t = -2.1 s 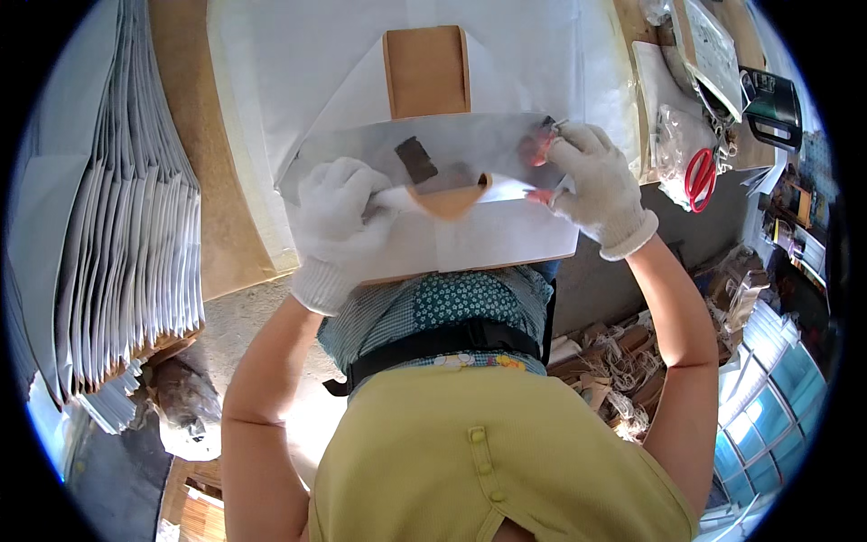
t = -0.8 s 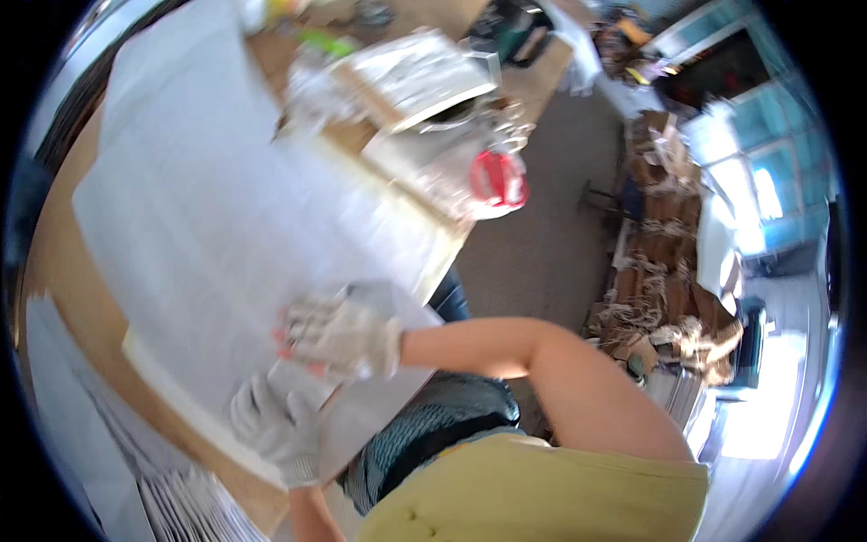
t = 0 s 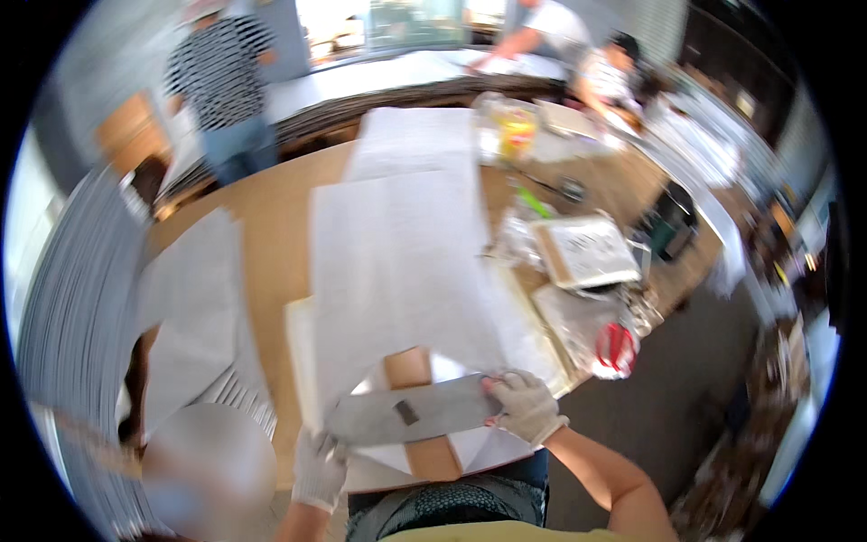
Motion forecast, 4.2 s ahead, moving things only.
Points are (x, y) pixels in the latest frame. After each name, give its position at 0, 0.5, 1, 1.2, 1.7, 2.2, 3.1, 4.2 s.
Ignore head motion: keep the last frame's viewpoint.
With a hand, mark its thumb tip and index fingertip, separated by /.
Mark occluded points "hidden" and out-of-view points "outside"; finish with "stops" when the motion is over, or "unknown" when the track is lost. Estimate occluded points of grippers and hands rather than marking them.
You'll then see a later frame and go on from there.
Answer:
grey metal template plate: (410, 412) (440, 278) (391, 285) stops
white paper bag with brown lining: (404, 305) (232, 338) (178, 341) (186, 326) stops
white paper bag with brown lining: hidden (419, 331) (419, 331) (419, 331) (401, 297) (407, 197) (400, 338) (389, 354)
stack of flat white paper bags: hidden hidden hidden hidden hidden (408, 196) (400, 349) (401, 366)
left hand: (333, 433)/(333, 428) (99, 321)/(102, 327) (120, 447)/(128, 441) (209, 513)/(222, 517) (320, 396)/(316, 400) (332, 239)/(323, 242) (355, 493)/(323, 454) (346, 466)/(318, 436)
right hand: (490, 419)/(489, 383) (529, 296)/(526, 290) (535, 377)/(539, 374) (537, 432)/(541, 439) (483, 378)/(488, 384) (468, 242)/(481, 243) (511, 464)/(532, 416) (504, 437)/(497, 409)

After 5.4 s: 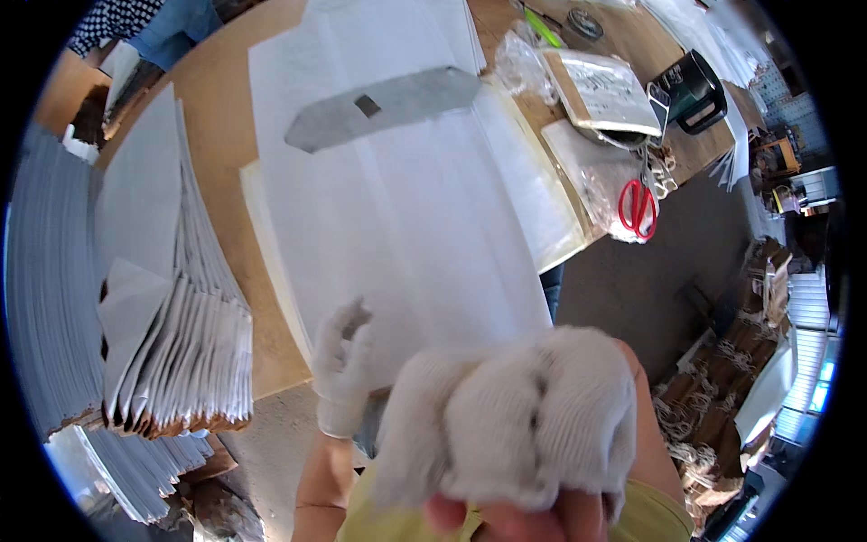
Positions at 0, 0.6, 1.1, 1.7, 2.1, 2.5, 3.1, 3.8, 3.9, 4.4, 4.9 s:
white paper bag with brown lining: (400, 196) (372, 208) (372, 179) (363, 188) (361, 185) (368, 176) (376, 181) (374, 186) (375, 185) (383, 159) (427, 223)
left hand: (366, 330)/(360, 302) (311, 329)/(321, 315) (313, 277)/(319, 303) (322, 305)/(318, 309) (316, 295)/(318, 317) (319, 270)/(311, 279) (378, 271)/(352, 241) (373, 266)/(346, 236) (374, 268)/(345, 237) (385, 229)/(373, 190) (431, 376)/(414, 375)
right hand: (577, 531)/(502, 515) (552, 297)/(548, 290) (557, 190)/(550, 175) (533, 241)/(525, 235) (544, 207)/(533, 208) (519, 198)/(521, 190) (520, 195)/(527, 202) (398, 247)/(391, 210) (450, 224)/(445, 192) (490, 179)/(491, 162) (502, 250)/(479, 239)

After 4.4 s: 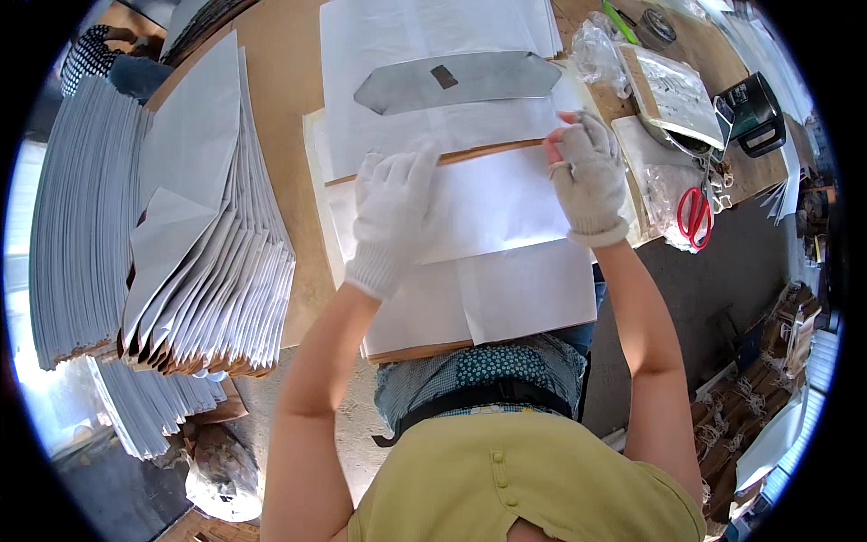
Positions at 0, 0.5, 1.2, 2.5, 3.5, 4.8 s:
grey metal template plate: (452, 79) (452, 79) (452, 79) (452, 79) (452, 79) (499, 144)
white paper bag with brown lining: (447, 122) (474, 178) (481, 163) (433, 163) (450, 169) (440, 138)
left hand: (442, 192)/(433, 152) (467, 349)/(450, 347) (497, 245)/(493, 244) (316, 212)/(366, 206) (413, 233)/(381, 198) (410, 294)/(384, 254)
right hand: (551, 156)/(553, 139) (559, 225)/(537, 210) (553, 270)/(553, 236) (440, 251)/(425, 217) (496, 354)/(471, 339) (618, 162)/(613, 147)

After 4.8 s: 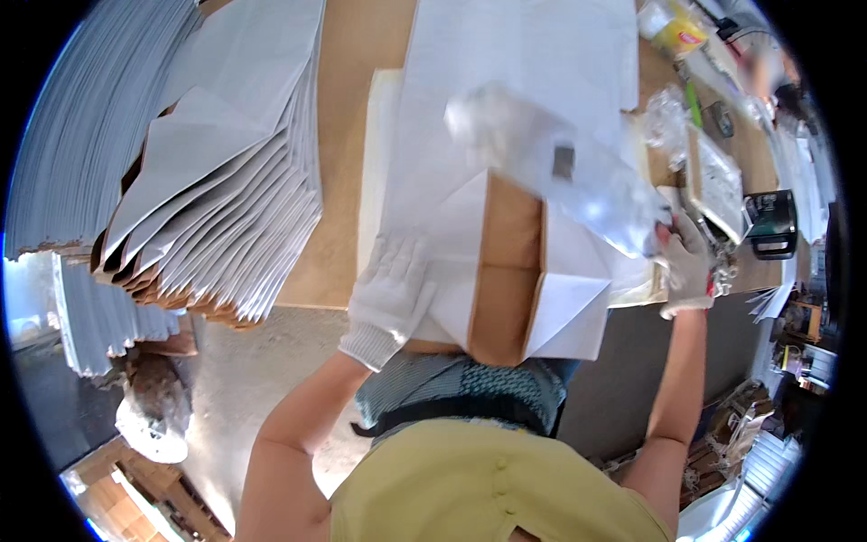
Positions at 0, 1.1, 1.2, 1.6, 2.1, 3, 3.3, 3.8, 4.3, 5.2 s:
grey metal template plate: (558, 168) (495, 263) (497, 263) (498, 249) (569, 259) (587, 271) (492, 262) (552, 185) (551, 121) (551, 121)
white paper bag with brown lining: (515, 142) (510, 192) (509, 191) (506, 200) (495, 190) (505, 177) (504, 150) (464, 131) (211, 94) (217, 93)
white paper bag with brown lining: hidden hidden hidden hidden hidden hidden hidden hidden (496, 153) (510, 171)
left hand: (432, 284)/(420, 235) (447, 303)/(446, 290) (447, 302)/(447, 293) (455, 285)/(457, 258) (464, 243)/(472, 226) (494, 251)/(499, 223) (396, 248)/(392, 220) (367, 183)/(368, 185) (95, 174)/(103, 177) (396, 238)/(387, 248)
right hand: (655, 224)/(654, 208) (582, 263)/(584, 239) (582, 286)/(584, 256) (568, 300)/(574, 264) (566, 289)/(571, 230) (516, 243)/(512, 212) (592, 268)/(593, 234) (630, 227)/(631, 210) (635, 222)/(642, 196) (668, 268)/(671, 246)

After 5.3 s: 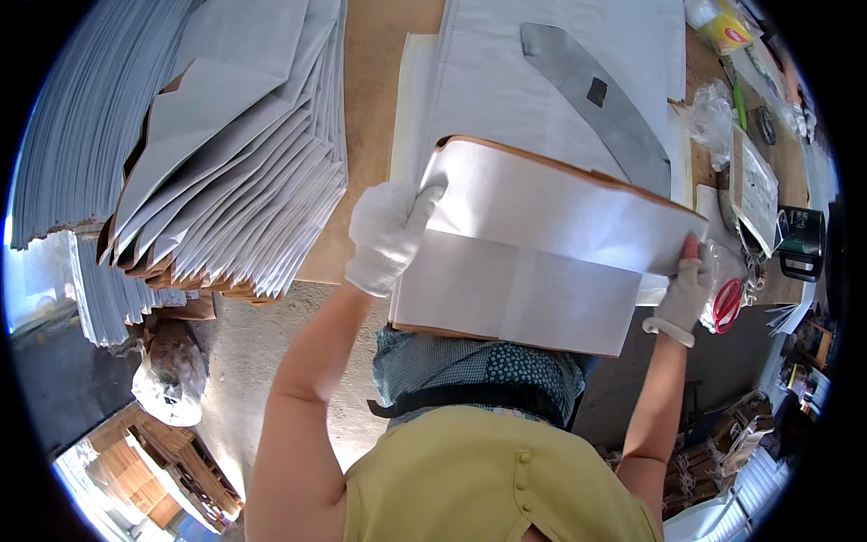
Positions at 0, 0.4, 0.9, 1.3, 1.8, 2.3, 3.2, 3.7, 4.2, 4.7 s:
white paper bag with brown lining: (549, 142) (547, 131) (545, 132) (543, 125) (566, 140) (560, 155) (564, 164) (542, 158) (552, 154) (534, 156)
left hand: (437, 196)/(419, 215) (432, 164)/(415, 181) (509, 185)/(501, 163) (498, 173)/(493, 155) (536, 240)/(557, 225) (562, 276)/(560, 263) (618, 256)/(622, 275) (577, 196)/(556, 189) (567, 165)/(567, 154) (481, 207)/(475, 157)
right hand: (689, 254)/(691, 236) (651, 207)/(648, 207) (562, 185)/(571, 150) (624, 207)/(636, 183) (635, 239)/(637, 232) (654, 246)/(650, 235) (599, 286)/(623, 249) (577, 293)/(604, 251) (571, 268)/(599, 226) (535, 257)/(531, 220)

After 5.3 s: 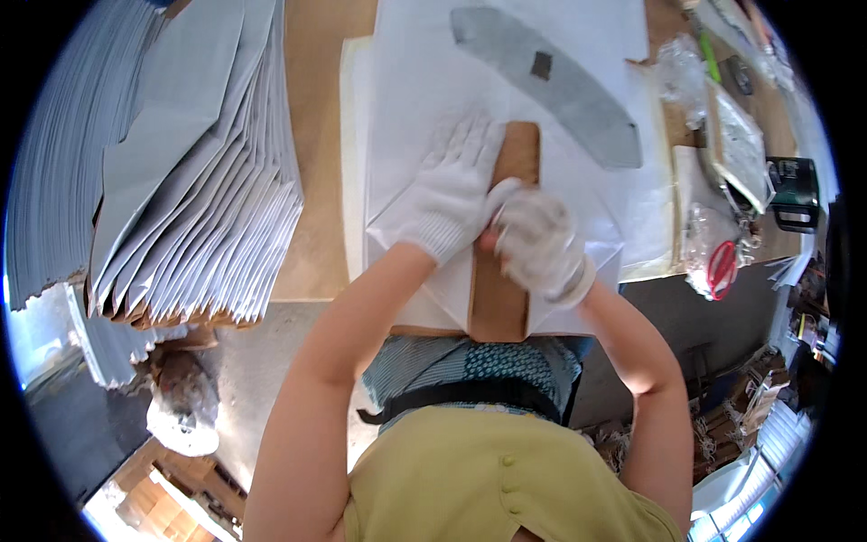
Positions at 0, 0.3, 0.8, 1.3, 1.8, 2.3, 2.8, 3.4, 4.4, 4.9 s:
grey metal template plate: (546, 76) (545, 75) (514, 233) (493, 233) (499, 232) (502, 201) (584, 235) (599, 239) (555, 139) (548, 74)
white paper bag with brown lining: (501, 122) (507, 103) (499, 120) (499, 120) (510, 154) (506, 166) (502, 151) (506, 140) (448, 110) (193, 87)
left hand: (508, 183)/(491, 126) (469, 227)/(451, 167) (410, 258)/(412, 218) (396, 265)/(396, 248) (440, 272)/(443, 265) (447, 222)/(444, 158) (477, 231)/(479, 197) (468, 219)/(471, 189) (320, 143)/(332, 150) (90, 206)/(92, 212)
right hand: (517, 253)/(510, 232) (627, 143)/(642, 140) (638, 240)/(637, 225) (609, 234)/(617, 222) (597, 260)/(598, 226) (587, 251)/(584, 203) (575, 254)/(579, 204) (512, 216)/(508, 183) (641, 185)/(643, 172) (644, 188)/(655, 160)

